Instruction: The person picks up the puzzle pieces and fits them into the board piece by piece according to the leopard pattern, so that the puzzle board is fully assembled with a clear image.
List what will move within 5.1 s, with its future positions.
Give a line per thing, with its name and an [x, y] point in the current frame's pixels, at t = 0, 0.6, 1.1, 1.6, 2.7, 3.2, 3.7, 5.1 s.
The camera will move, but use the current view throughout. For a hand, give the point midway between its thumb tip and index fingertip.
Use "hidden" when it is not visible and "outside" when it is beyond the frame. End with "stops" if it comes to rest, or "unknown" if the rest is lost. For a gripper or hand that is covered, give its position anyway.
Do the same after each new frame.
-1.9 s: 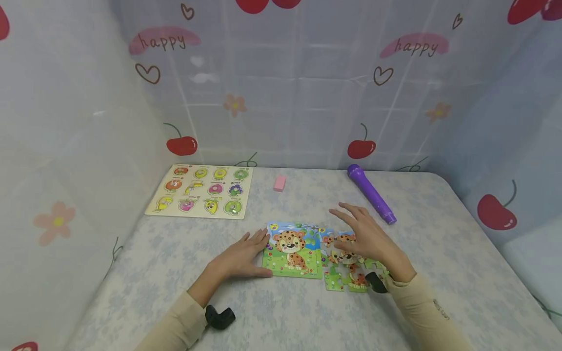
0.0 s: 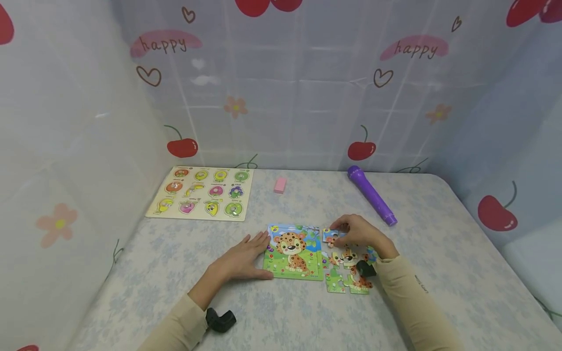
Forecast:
puzzle piece with sky and leopard ear: [332, 237] [313, 236] [289, 232] [282, 236] stops
right hand: [334, 237] [316, 234] [290, 231] [282, 235] [280, 234] [280, 234] [300, 236] [354, 242]

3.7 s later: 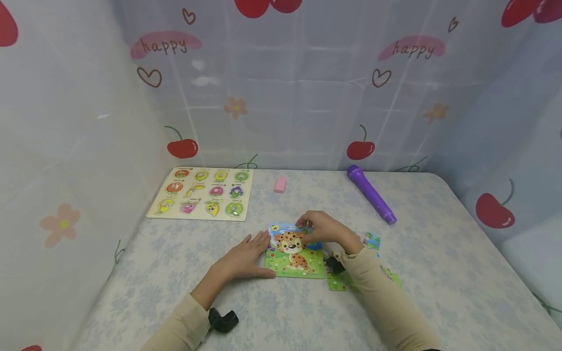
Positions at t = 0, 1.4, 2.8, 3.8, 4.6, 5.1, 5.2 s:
puzzle piece with leopard forehead: hidden [349, 239] [333, 234] [297, 236] stops
right hand: [300, 235] [354, 240] [342, 236] [305, 234] stops

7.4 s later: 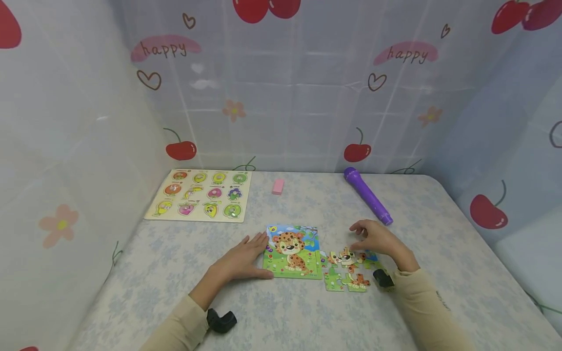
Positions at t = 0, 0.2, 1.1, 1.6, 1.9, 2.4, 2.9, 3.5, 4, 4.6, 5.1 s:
puzzle piece with blue background: [369, 242] [369, 242] [370, 242] [370, 240] [369, 238] [367, 238] [347, 235] [313, 237] [308, 236] stops
right hand: [351, 239] [360, 242] [369, 245] [369, 244] [368, 242] [365, 241] [345, 238] [314, 240] stops

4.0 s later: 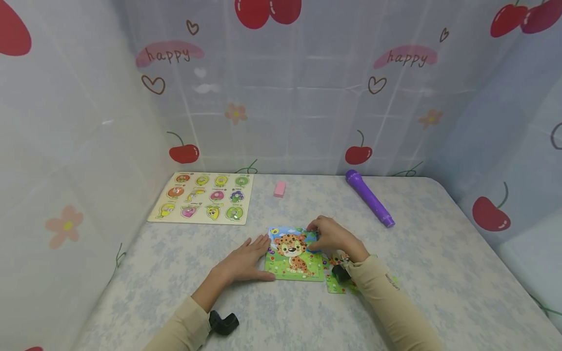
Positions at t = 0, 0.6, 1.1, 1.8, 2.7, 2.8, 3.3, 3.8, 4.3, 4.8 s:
puzzle piece with leopard cheek: [331, 260] [331, 260] [331, 260] [331, 260] [331, 259] [332, 259] [332, 260] [332, 257] [331, 253] [310, 248]
right hand: [310, 241] [309, 241] [312, 240] [316, 240] [334, 258] [335, 260] [337, 264] [339, 260] [337, 256] [313, 252]

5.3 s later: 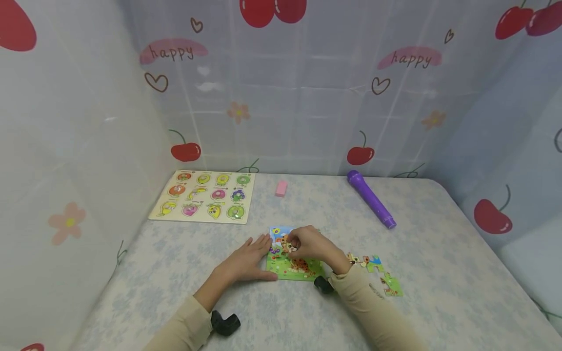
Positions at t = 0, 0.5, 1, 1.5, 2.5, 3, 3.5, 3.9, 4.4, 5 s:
right hand: [290, 251] [286, 251] [285, 252] [286, 253] [312, 251] [340, 253] [350, 256] [355, 264] stops

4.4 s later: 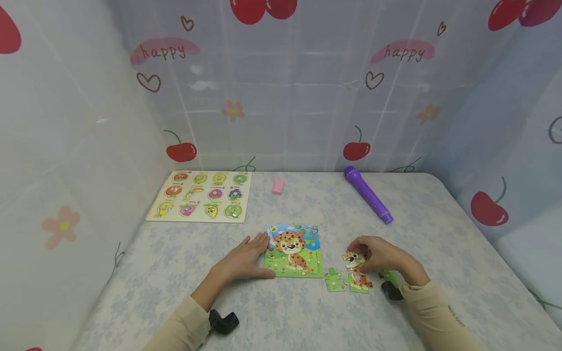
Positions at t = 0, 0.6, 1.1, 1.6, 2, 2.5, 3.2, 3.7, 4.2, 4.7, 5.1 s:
puzzle piece with leopard face: [353, 259] [354, 257] [323, 246] [296, 246] stops
right hand: [355, 262] [356, 258] [328, 247] [301, 246] [297, 246] [296, 247] [294, 247] [295, 246] [304, 246] [330, 247] [353, 250]

